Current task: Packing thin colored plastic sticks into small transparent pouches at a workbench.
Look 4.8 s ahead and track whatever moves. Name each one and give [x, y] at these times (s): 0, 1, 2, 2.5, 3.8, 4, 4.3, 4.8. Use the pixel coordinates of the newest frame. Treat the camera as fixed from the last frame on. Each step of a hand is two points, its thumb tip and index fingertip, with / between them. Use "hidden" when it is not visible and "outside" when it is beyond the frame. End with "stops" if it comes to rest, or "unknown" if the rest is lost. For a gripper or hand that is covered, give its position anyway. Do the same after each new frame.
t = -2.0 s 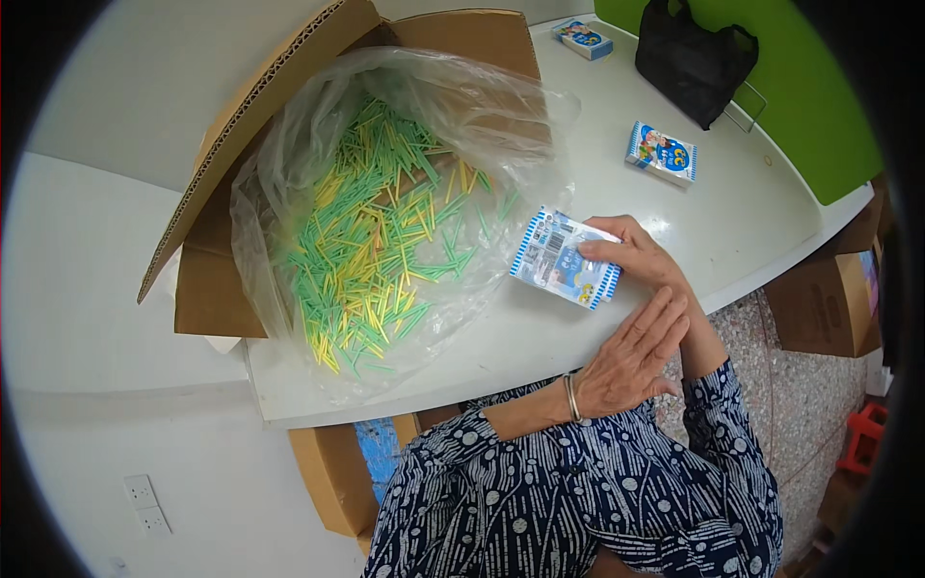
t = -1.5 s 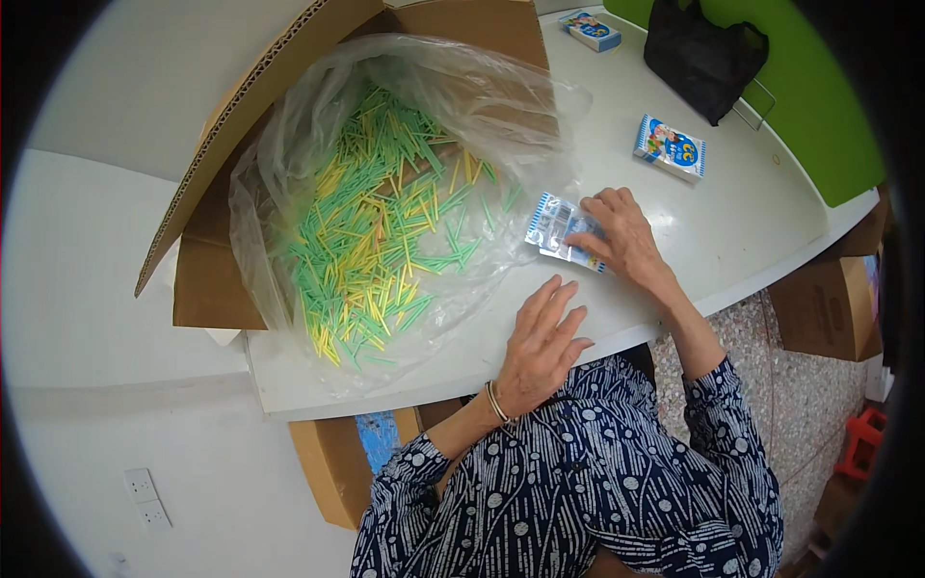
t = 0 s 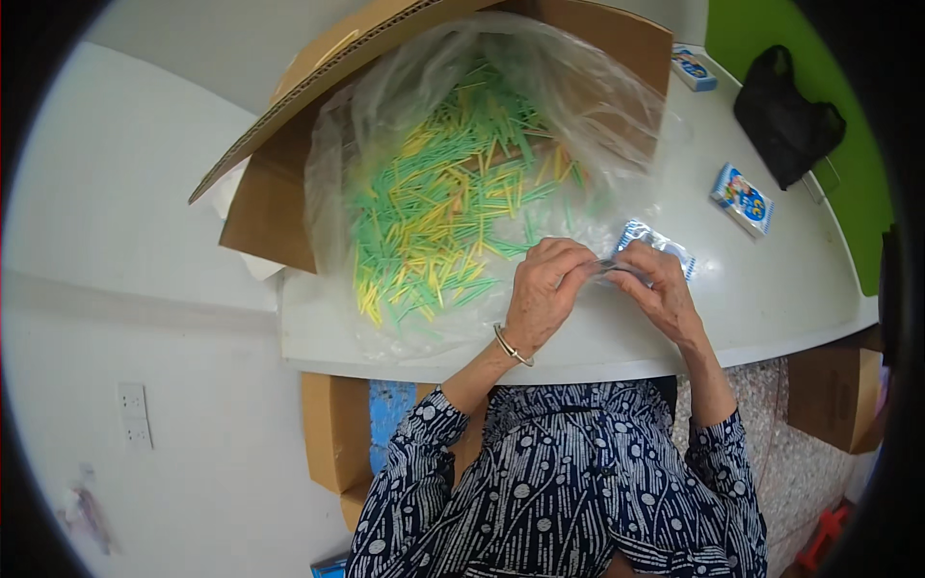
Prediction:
clear blue-edged pouch: [613, 267] [558, 290] [547, 292] [553, 292] [581, 270] [580, 266] [539, 290] [535, 313]
left hand: [586, 270]/[590, 258] [530, 271]/[526, 266] [531, 289]/[528, 278] [555, 315]/[544, 277] [469, 234]/[470, 209] [460, 234]/[459, 213] [467, 214]/[466, 187] [494, 212]/[488, 172]
right hand: [612, 280]/[618, 268] [560, 285]/[566, 282] [559, 293]/[565, 304] [566, 295]/[559, 298] [586, 276]/[578, 280] [587, 272]/[578, 279] [556, 288]/[552, 289] [546, 311]/[544, 306]

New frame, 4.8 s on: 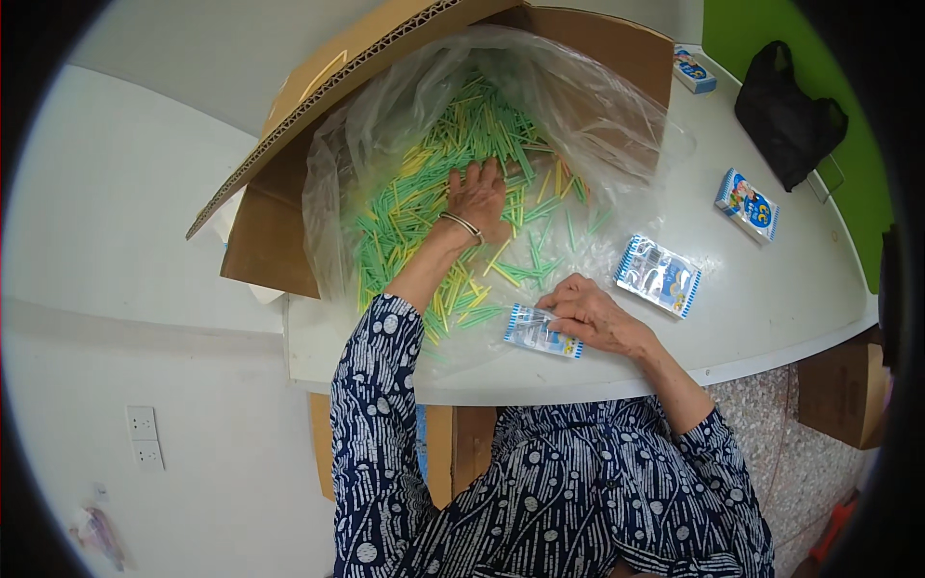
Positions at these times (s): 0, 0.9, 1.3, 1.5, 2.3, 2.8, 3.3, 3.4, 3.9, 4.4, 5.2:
clear blue-edged pouch: [545, 331] [544, 329] [560, 187] [512, 168] [531, 219] [554, 268] [557, 269] [558, 270] [555, 273] [553, 270] [566, 271]
bunch of green and yellow sticks: hidden [493, 187] [491, 229] [527, 257] [460, 211] [466, 202] [494, 224] [499, 230] [545, 257] [557, 277] [570, 277]
left hand: [502, 228]/[495, 186] [483, 208]/[479, 190] [497, 223]/[513, 223] [530, 244]/[543, 250] [457, 186]/[476, 193] [462, 180]/[491, 186] [512, 221]/[526, 218] [519, 227]/[533, 221] [549, 264]/[537, 221] [558, 259]/[552, 223] [567, 253]/[554, 209]
right hand: [555, 329]/[554, 323] [556, 329]/[553, 317] [572, 213]/[557, 209] [525, 181]/[514, 182] [546, 224]/[541, 231] [562, 271]/[558, 277] [564, 273]/[558, 276] [564, 276]/[560, 279] [561, 270]/[553, 271] [556, 298]/[562, 290] [566, 290]/[571, 285]

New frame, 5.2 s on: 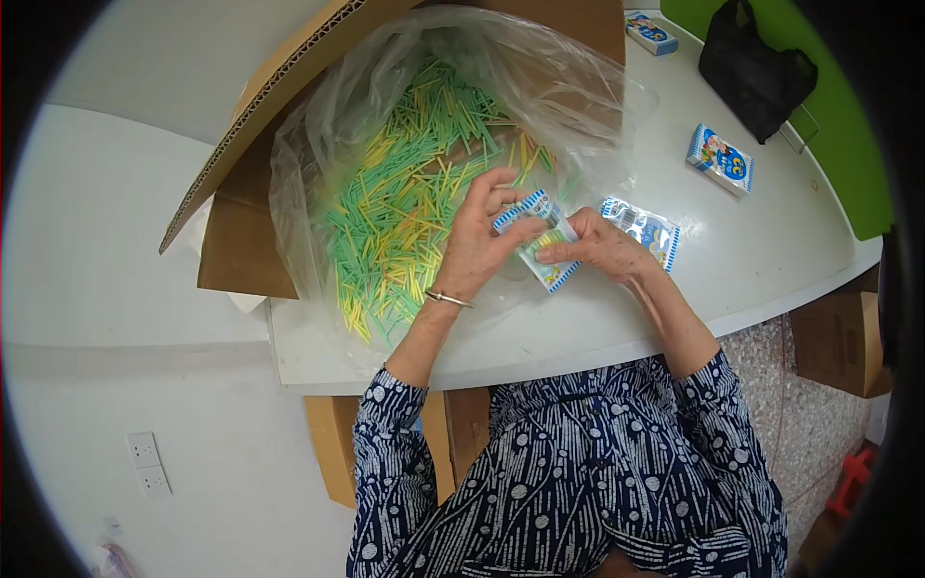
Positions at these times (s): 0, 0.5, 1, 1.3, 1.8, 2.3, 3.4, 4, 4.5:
clear blue-edged pouch: [539, 241] [554, 240] [566, 252] [563, 259] [568, 264] [570, 252] [707, 220] stops
clear blue-edged pouch: hidden hidden hidden hidden hidden hidden hidden [627, 223] [606, 253]
bunch of green and yellow sticks: [543, 247] [557, 246] [569, 255] [566, 262] [569, 267] [575, 255] [709, 225] stops
left hand: [537, 223]/[519, 180] [545, 223]/[530, 191] [532, 228]/[536, 217] [525, 234]/[524, 229] [536, 241]/[535, 236] [549, 238]/[547, 217] [535, 254]/[531, 239] [576, 292]/[573, 274] [592, 249]/[589, 232]
right hand: [542, 261]/[546, 256] [552, 259]/[557, 258] [565, 273]/[569, 269] [566, 279]/[571, 275] [570, 286]/[573, 279] [576, 277]/[576, 270] [717, 224]/[731, 198] [648, 222]/[653, 207] [614, 261]/[622, 238]

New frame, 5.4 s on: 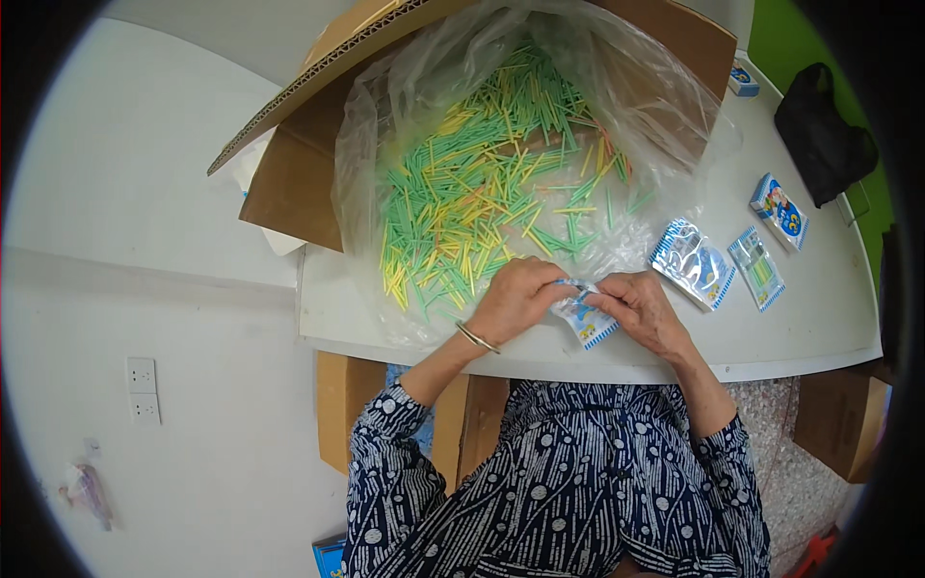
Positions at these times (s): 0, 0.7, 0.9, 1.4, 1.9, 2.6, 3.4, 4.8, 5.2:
clear blue-edged pouch: [587, 311] [596, 285] [599, 280] [591, 220] [573, 167] [575, 166] [581, 210] [599, 272] [597, 272]
bunch of green, yellow and orange sticks: hidden hidden hidden [457, 152] [530, 192] [534, 194] [497, 176] [557, 197] [552, 220]
left hand: [563, 290]/[560, 279] [468, 190]/[467, 171] [467, 188]/[466, 171] [468, 158]/[473, 153] [545, 184]/[534, 165] [542, 179]/[544, 166] [491, 155]/[505, 159] [556, 167]/[586, 181] [549, 193]/[571, 197]
right hand: [594, 300]/[602, 300] [610, 281]/[621, 295] [614, 277]/[623, 292] [602, 222]/[593, 232] [575, 177]/[564, 169] [579, 175]/[569, 169] [596, 208]/[589, 217] [609, 262]/[599, 271] [610, 263]/[599, 270]

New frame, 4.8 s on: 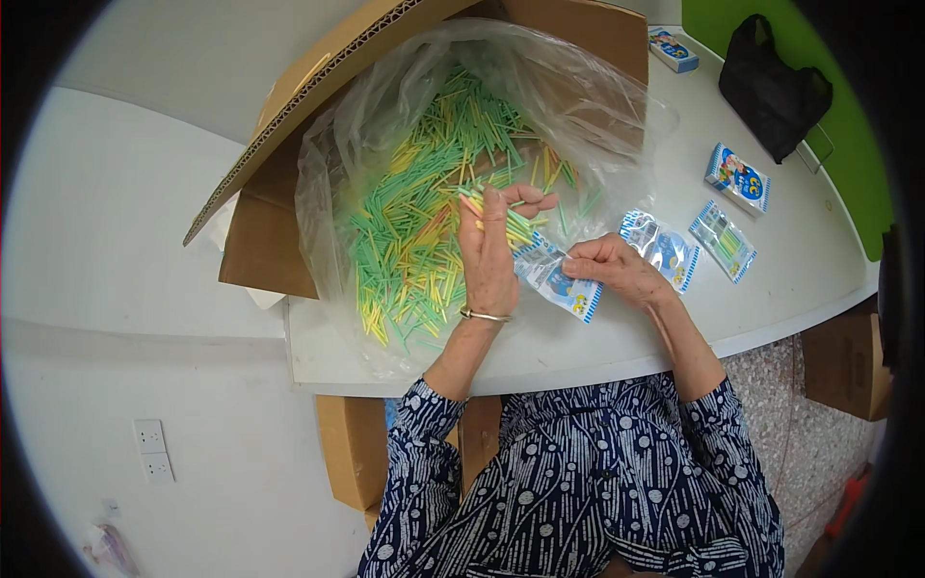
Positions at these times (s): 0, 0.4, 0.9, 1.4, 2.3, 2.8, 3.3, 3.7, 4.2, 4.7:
clear blue-edged pouch: [558, 279] [556, 279] [557, 292] [559, 298] [558, 295] [531, 256] [544, 254] [552, 255] [610, 226] [585, 250]
bunch of green, yellow and orange sticks: [499, 217] [496, 239] [494, 264] [507, 258] [518, 262] [539, 268] [549, 263] [557, 264] [614, 235] [590, 257]
left hand: [491, 188]/[525, 195] [487, 216]/[512, 214] [497, 249]/[510, 249] [505, 238]/[517, 240] [524, 246]/[533, 235] [521, 247]/[512, 217] [540, 244]/[526, 211] [556, 246]/[546, 212] [491, 265]/[498, 248] [496, 262]/[500, 254]
right hand: [566, 267]/[559, 278] [567, 268]/[559, 277] [567, 282]/[575, 297] [571, 288]/[579, 300] [566, 285]/[563, 289] [551, 251]/[543, 255] [553, 266]/[541, 258] [552, 278]/[554, 281] [604, 240]/[597, 242] [583, 265]/[578, 268]

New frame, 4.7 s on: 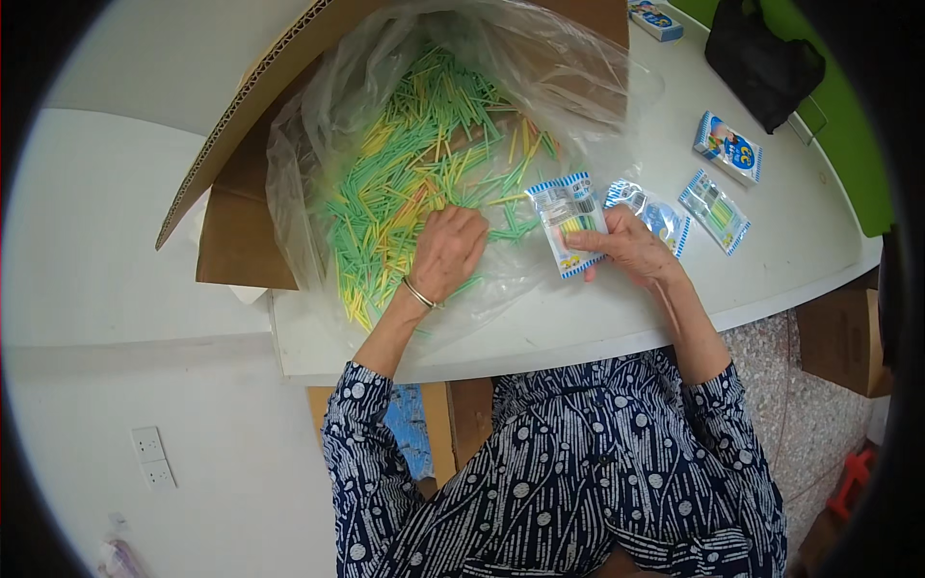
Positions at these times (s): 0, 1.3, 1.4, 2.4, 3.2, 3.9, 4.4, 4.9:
clear blue-edged pouch: [569, 224] [559, 255] [560, 258] [721, 216] stops
clear blue-edged pouch: hidden hidden hidden hidden [641, 222] [588, 267] [550, 273] [512, 334]
bunch of green, yellow and orange sticks: [575, 231] [564, 261] [563, 262] [723, 223] stops
thin yellow-green stick: [499, 201] [529, 201] [541, 214] hidden hidden hidden hidden hidden
left hand: [478, 239]/[481, 231] [527, 202]/[517, 173] [537, 210]/[535, 196] [566, 230]/[558, 209] [621, 224]/[601, 185] [563, 249]/[557, 238] [456, 289]/[434, 260] [450, 278]/[426, 251]
right hand: [569, 239]/[563, 243] [557, 268]/[556, 277] [557, 271]/[555, 280] [709, 224]/[709, 231] [661, 212]/[672, 198] [597, 254]/[603, 246] [566, 265]/[571, 263] [517, 328]/[511, 315]

